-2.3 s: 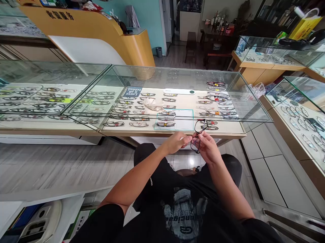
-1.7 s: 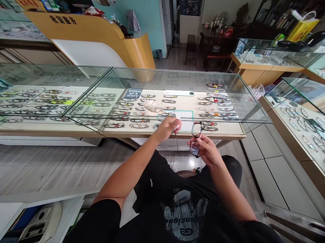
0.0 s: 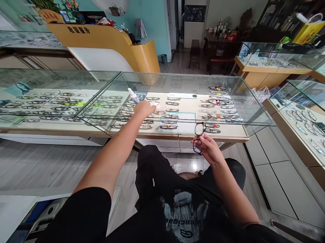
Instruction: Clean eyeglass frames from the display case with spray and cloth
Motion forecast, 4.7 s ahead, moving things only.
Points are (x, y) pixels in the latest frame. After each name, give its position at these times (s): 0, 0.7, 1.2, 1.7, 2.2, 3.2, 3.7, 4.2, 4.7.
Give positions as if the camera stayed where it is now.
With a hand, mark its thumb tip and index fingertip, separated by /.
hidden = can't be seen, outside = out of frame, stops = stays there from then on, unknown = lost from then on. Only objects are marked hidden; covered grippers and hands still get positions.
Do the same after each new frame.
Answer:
black-framed eyeglasses: (199, 138) (192, 137) (192, 136) (196, 134) (198, 131) (200, 131) (201, 130) (205, 130) (200, 131)
beige cleaning cloth: (155, 106) (178, 131) (185, 133) (184, 135) (193, 144) (195, 144) (191, 138) (189, 140) (180, 142)
left hand: (156, 108)/(151, 109) (182, 124)/(178, 121) (188, 127)/(183, 129) (186, 128)/(181, 129) (194, 138)/(194, 135) (195, 136)/(198, 137) (188, 129)/(189, 128) (191, 138)/(188, 142) (185, 146)/(186, 142)
right hand: (200, 137)/(202, 140) (193, 137)/(195, 140) (192, 136)/(193, 139) (197, 133)/(198, 136) (199, 131)/(200, 133) (202, 132)/(202, 133) (203, 131)/(204, 132) (207, 131)/(207, 132) (201, 133)/(202, 134)

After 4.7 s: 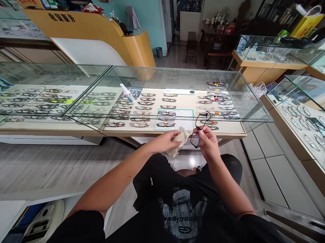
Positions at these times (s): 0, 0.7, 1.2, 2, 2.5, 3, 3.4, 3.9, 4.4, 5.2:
black-framed eyeglasses: (199, 130) (194, 132) (195, 130) (191, 130) (190, 131) (192, 131) (191, 132) (193, 130) (195, 127) (195, 128)
beige cleaning cloth: (178, 142) (183, 143) (188, 136) (188, 143) (187, 143) (188, 142) (187, 142) (189, 139) stops
left hand: (183, 145)/(184, 140) (188, 143)/(188, 135) (192, 136)/(190, 133) (193, 138)/(190, 141) (193, 140)/(191, 139) (191, 137)/(191, 140) (192, 138)/(191, 138) (193, 139)/(192, 137) (193, 135)/(193, 137) (193, 135)/(195, 135)
right hand: (200, 131)/(201, 132) (196, 133)/(197, 135) (195, 130)/(197, 133) (193, 131)/(193, 133) (192, 131)/(190, 134) (193, 132)/(191, 135) (192, 132)/(190, 135) (194, 130)/(192, 132) (197, 128)/(196, 131) (197, 129)/(196, 132)

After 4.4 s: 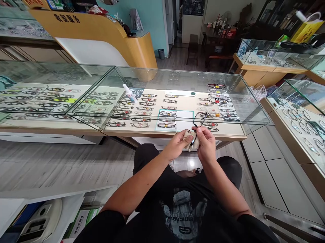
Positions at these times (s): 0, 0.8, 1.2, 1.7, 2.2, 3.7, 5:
black-framed eyeglasses: (197, 128) (197, 129) (196, 129) (197, 129) (197, 130) (196, 129) (211, 122)
beige cleaning cloth: (191, 140) (190, 142) (191, 142) (194, 143) (193, 143) (191, 142) (183, 138)
left hand: (194, 135)/(194, 138) (194, 136)/(196, 136) (197, 136)/(196, 133) (199, 141)/(197, 137) (197, 146)/(196, 138) (196, 132)/(192, 140) (186, 127)/(185, 134)
right hand: (198, 129)/(197, 132) (198, 130)/(197, 133) (198, 130)/(197, 134) (200, 130)/(199, 134) (199, 130)/(198, 134) (198, 131)/(198, 134) (217, 121)/(212, 124)

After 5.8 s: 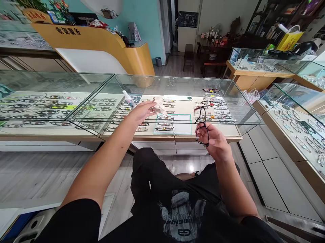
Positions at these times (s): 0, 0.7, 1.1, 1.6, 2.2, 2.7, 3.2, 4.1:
black-framed eyeglasses: (202, 125) (192, 137) (186, 102) hidden hidden hidden outside (182, 138)
left hand: (158, 103)/(156, 103) (186, 141)/(188, 127) (178, 112)/(172, 95) unknown
right hand: (209, 141)/(204, 126) (205, 138)/(192, 139) (198, 121)/(203, 99) unknown

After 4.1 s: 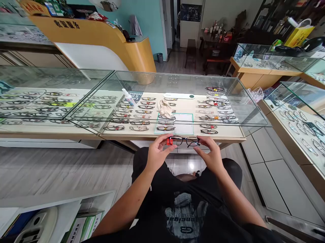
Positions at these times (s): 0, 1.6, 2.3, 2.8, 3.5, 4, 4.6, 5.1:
black-framed eyeglasses: (184, 141) (185, 164) (215, 106) stops
clear gray-framed eyeglasses: hidden hidden (219, 117) (219, 117) (219, 118) (193, 138) (188, 141) (189, 145)
right hand: (195, 147)/(196, 137) (190, 162)/(186, 160) (220, 107)/(218, 107) (220, 111)/(219, 114) (222, 115)/(220, 120) (196, 139)/(191, 140) (193, 146)/(188, 147) (190, 147)/(193, 148)

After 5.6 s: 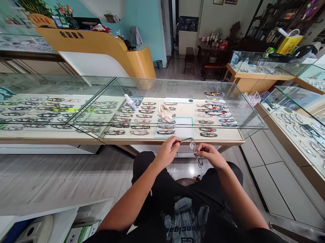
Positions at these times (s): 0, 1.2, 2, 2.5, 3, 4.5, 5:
small white spray bottle: (131, 103) (131, 103) (131, 103) (131, 103) (129, 101) (184, 141) (188, 150)
clear gray-framed eyeglasses: (196, 152) (193, 154) (201, 147) (207, 149) (209, 151) (192, 150) (198, 148)
left hand: (180, 144)/(182, 144) (189, 158)/(191, 155) (186, 153)/(185, 153) (158, 129)/(156, 125) (137, 105)/(129, 100) (189, 138)/(180, 150) (193, 149)/(181, 160)
right hand: (195, 153)/(199, 153) (194, 154)/(196, 155) (204, 147)/(203, 146) (213, 148)/(211, 148) (215, 149)/(214, 149) (194, 149)/(195, 153) (200, 142)/(200, 145)

